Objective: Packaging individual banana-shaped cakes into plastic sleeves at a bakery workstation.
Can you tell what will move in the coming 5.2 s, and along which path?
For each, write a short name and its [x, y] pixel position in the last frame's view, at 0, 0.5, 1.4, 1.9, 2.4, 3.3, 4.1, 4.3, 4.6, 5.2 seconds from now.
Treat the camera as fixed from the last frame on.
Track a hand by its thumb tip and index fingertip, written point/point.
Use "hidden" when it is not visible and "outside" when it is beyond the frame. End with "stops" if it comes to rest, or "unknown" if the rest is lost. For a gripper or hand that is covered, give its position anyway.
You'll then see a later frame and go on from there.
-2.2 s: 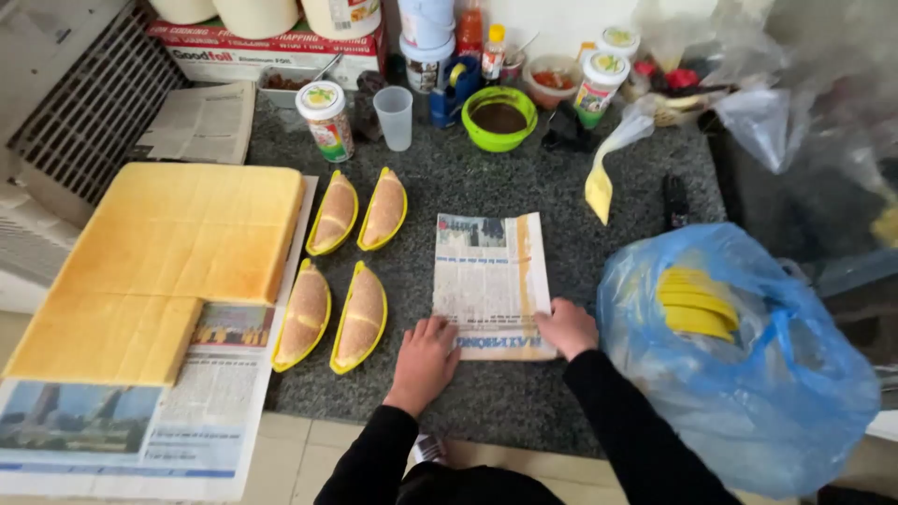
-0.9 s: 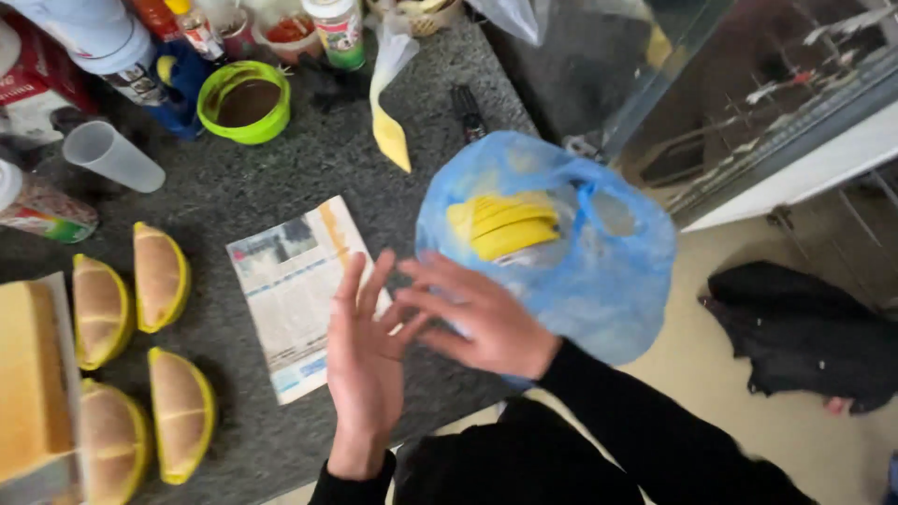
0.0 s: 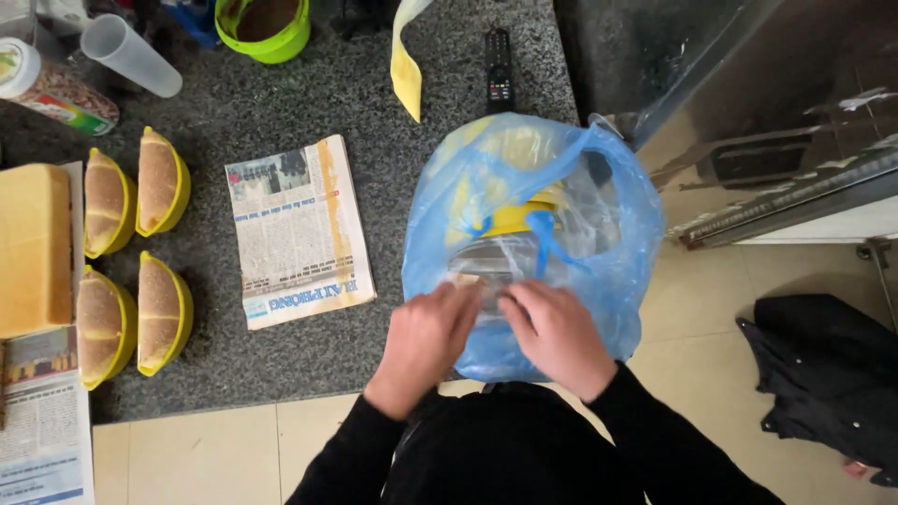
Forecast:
clear banana-shaped plastic lid: hidden hidden hidden hidden hidden hidden hidden hidden [148, 288] [119, 327]
stack of clear plastic lids: hidden hidden hidden [484, 207] [100, 340] outside outside outside outside [159, 283]
blue plastic bag of trays: [530, 245] [530, 248] [526, 245] [508, 248] [532, 235] stops
left hand: [481, 303]/[475, 298] [469, 294]/[449, 301] [467, 259]/[471, 255] [429, 251]/[437, 226] [308, 289]/[323, 277] [153, 314]/[152, 297] [145, 316]/[148, 304] [177, 311]/[186, 302] [140, 318]/[143, 306] [154, 364]/[82, 329]
right hand: [499, 304]/[498, 299] [473, 248]/[475, 243] [516, 244]/[507, 237] [590, 194]/[604, 194] [363, 326]/[338, 314] [160, 303]/[170, 251] [158, 306]/[162, 259] [197, 295]/[200, 255] [223, 280]/[236, 246] [278, 260]/[303, 235]

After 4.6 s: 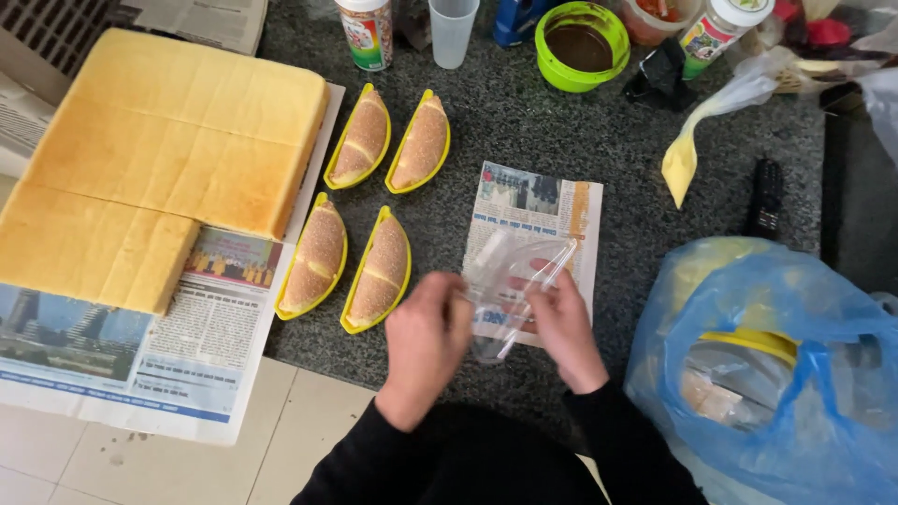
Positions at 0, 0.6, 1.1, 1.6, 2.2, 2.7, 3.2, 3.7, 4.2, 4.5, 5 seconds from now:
banana-shaped cake in yellow tray: [379, 271] [379, 271] [379, 271] [379, 271] [468, 273] [462, 312] [474, 330] [499, 339] [492, 341] [461, 310] [405, 272]
clear banana-shaped plastic lid: [481, 274] [385, 283] [391, 255] [391, 254] [466, 272] [459, 312] [470, 331] [499, 339] [493, 341] [458, 308] [405, 266]
stack of clear plastic lids: [525, 295] [521, 282] [509, 265] stops
left hand: [458, 298]/[467, 288] [394, 332]/[362, 272] [403, 299]/[382, 244] [397, 297]/[376, 237] [471, 331]/[454, 256] [442, 239]/[447, 247] [444, 237]/[450, 262] [442, 246]/[455, 277] [444, 267]/[450, 272] [452, 296]/[401, 248] [411, 327]/[382, 251]
right hand: [528, 292]/[534, 260] [517, 277]/[536, 260] [491, 263]/[495, 235] [447, 277]/[453, 250] [464, 285]/[469, 244] [452, 350]/[468, 254] [458, 367]/[464, 274] [488, 365]/[479, 280] [485, 351]/[475, 286] [467, 268]/[466, 251] [450, 236]/[437, 252]

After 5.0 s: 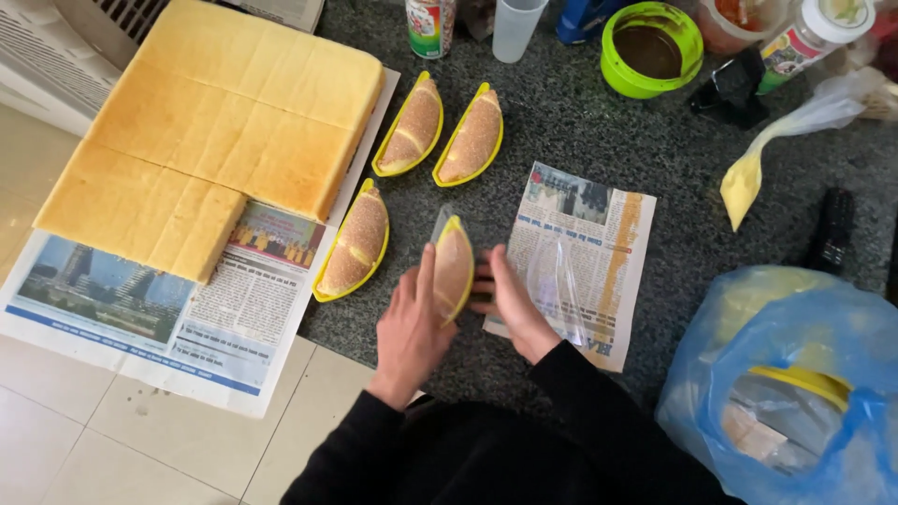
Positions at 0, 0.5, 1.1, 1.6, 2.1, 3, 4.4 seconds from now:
clear banana-shaped plastic lid: [448, 264] [441, 261] [533, 318] [544, 338] [556, 353] [553, 319] [497, 301]
left hand: [447, 326]/[427, 247] [475, 326]/[413, 238] [504, 306]/[513, 289] [512, 316]/[527, 314] [527, 336]/[537, 321] [520, 318]/[524, 294] [526, 339]/[533, 264]
right hand: [500, 240]/[480, 253] [533, 244]/[533, 222] [577, 235]/[540, 214] [584, 243]/[552, 233] [601, 251]/[580, 248] [612, 249]/[598, 211] [575, 288]/[531, 283]

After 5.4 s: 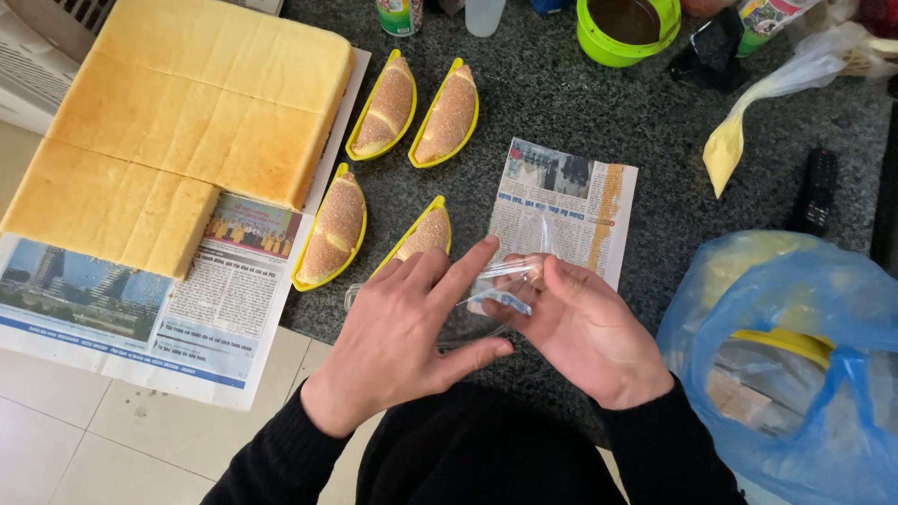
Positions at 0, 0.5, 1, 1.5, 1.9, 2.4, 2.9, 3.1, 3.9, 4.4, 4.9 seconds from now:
banana-shaped cake in yellow tray: [422, 238] [422, 238] [422, 238] [422, 238] [422, 238] [426, 224] [469, 213] [482, 211] [494, 288] [592, 226] [606, 237]
clear banana-shaped plastic lid: [463, 292] [464, 295] [434, 280] [443, 268] [428, 241] [428, 246] [468, 235] [483, 236] [496, 294] [601, 232] [607, 246]
left hand: [511, 347]/[493, 241] [512, 354]/[490, 250] [427, 324]/[429, 265] [456, 323]/[452, 251] [432, 293]/[440, 234] [426, 285]/[437, 235] [483, 318]/[475, 236] [498, 339]/[484, 242] [519, 243]/[518, 212] [504, 286]/[487, 300] [520, 290]/[492, 303]
right hand: [548, 259]/[532, 271] [546, 260]/[499, 270] [495, 228]/[484, 240] [473, 240]/[464, 248] [486, 240]/[472, 241] [468, 250]/[461, 252] [452, 236]/[471, 212] [475, 272]/[491, 212] [488, 322]/[506, 235] [614, 234]/[612, 182] [625, 249]/[607, 201]

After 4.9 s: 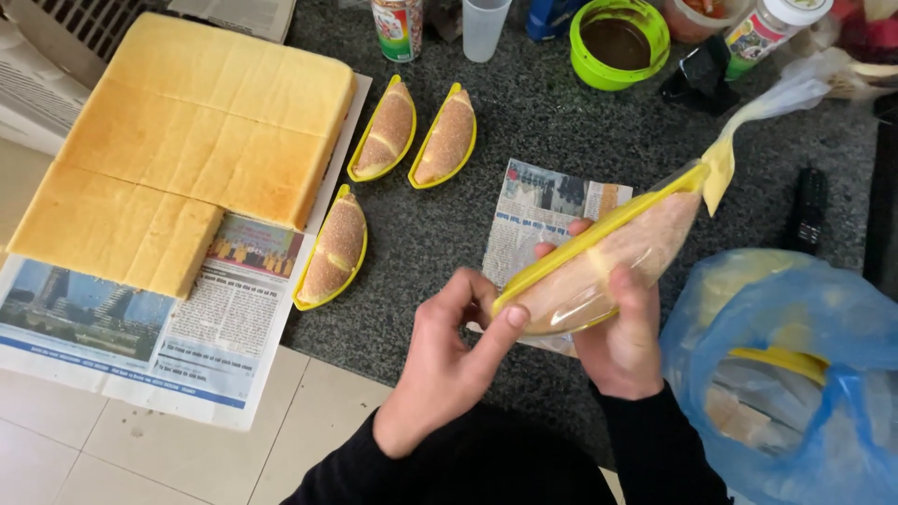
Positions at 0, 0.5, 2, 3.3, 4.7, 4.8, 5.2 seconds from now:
banana-shaped cake in yellow tray: [600, 260] [602, 256] [536, 274] [660, 142] stops
clear banana-shaped plastic lid: [603, 265] [603, 260] [533, 276] [660, 142] stops
stack of clear plastic lids: hidden hidden hidden [547, 273] [513, 255] [511, 250] [496, 255]
left hand: [520, 309]/[493, 321] [510, 294]/[496, 316] [453, 216]/[474, 226] [487, 281]/[490, 281] [520, 297]/[525, 284] [511, 291]/[512, 283] [493, 293]/[490, 300]
right hand: [620, 268]/[603, 222] [624, 255]/[592, 220] [537, 280]/[539, 236] [549, 258]/[558, 255] [533, 284]/[531, 242] [538, 285]/[533, 257] [522, 271]/[523, 290]

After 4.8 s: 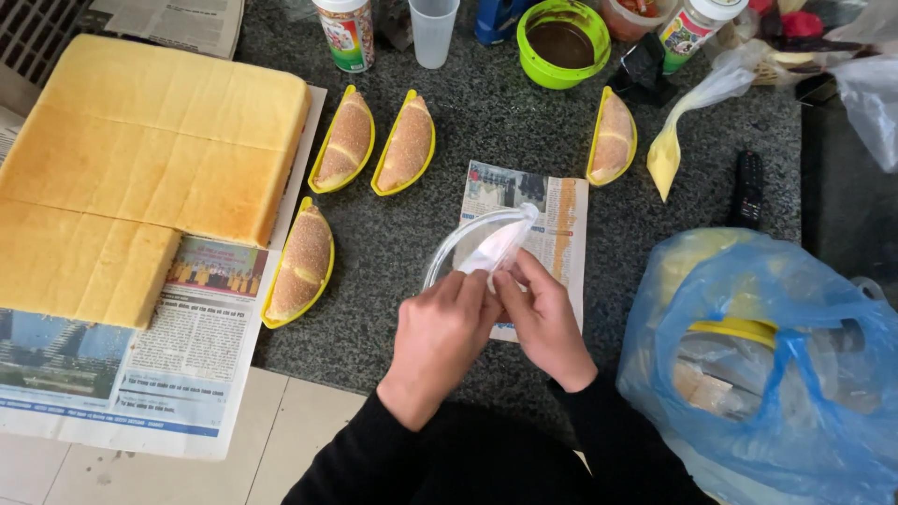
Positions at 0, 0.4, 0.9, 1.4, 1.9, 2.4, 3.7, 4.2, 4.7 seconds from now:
stack of clear plastic lids: [478, 250] [465, 255] [478, 261] [514, 279] hidden hidden [489, 300] hidden hidden
clear banana-shaped plastic lid: hidden hidden hidden [457, 327] [478, 333] [472, 338] [441, 299] [369, 290] [395, 369]
left hand: [482, 290]/[482, 281] [465, 294]/[462, 300] [482, 301]/[478, 302] [449, 281]/[458, 298] [461, 315]/[472, 338] [458, 320]/[456, 339] [403, 290]/[406, 293] [342, 300]/[328, 308] [360, 448]/[358, 455]
right hand: [508, 282]/[501, 255] [491, 269]/[494, 287] [519, 254]/[522, 258] [525, 261]/[526, 272] [542, 252]/[513, 263] [529, 251]/[523, 276] [512, 270]/[498, 293] unknown

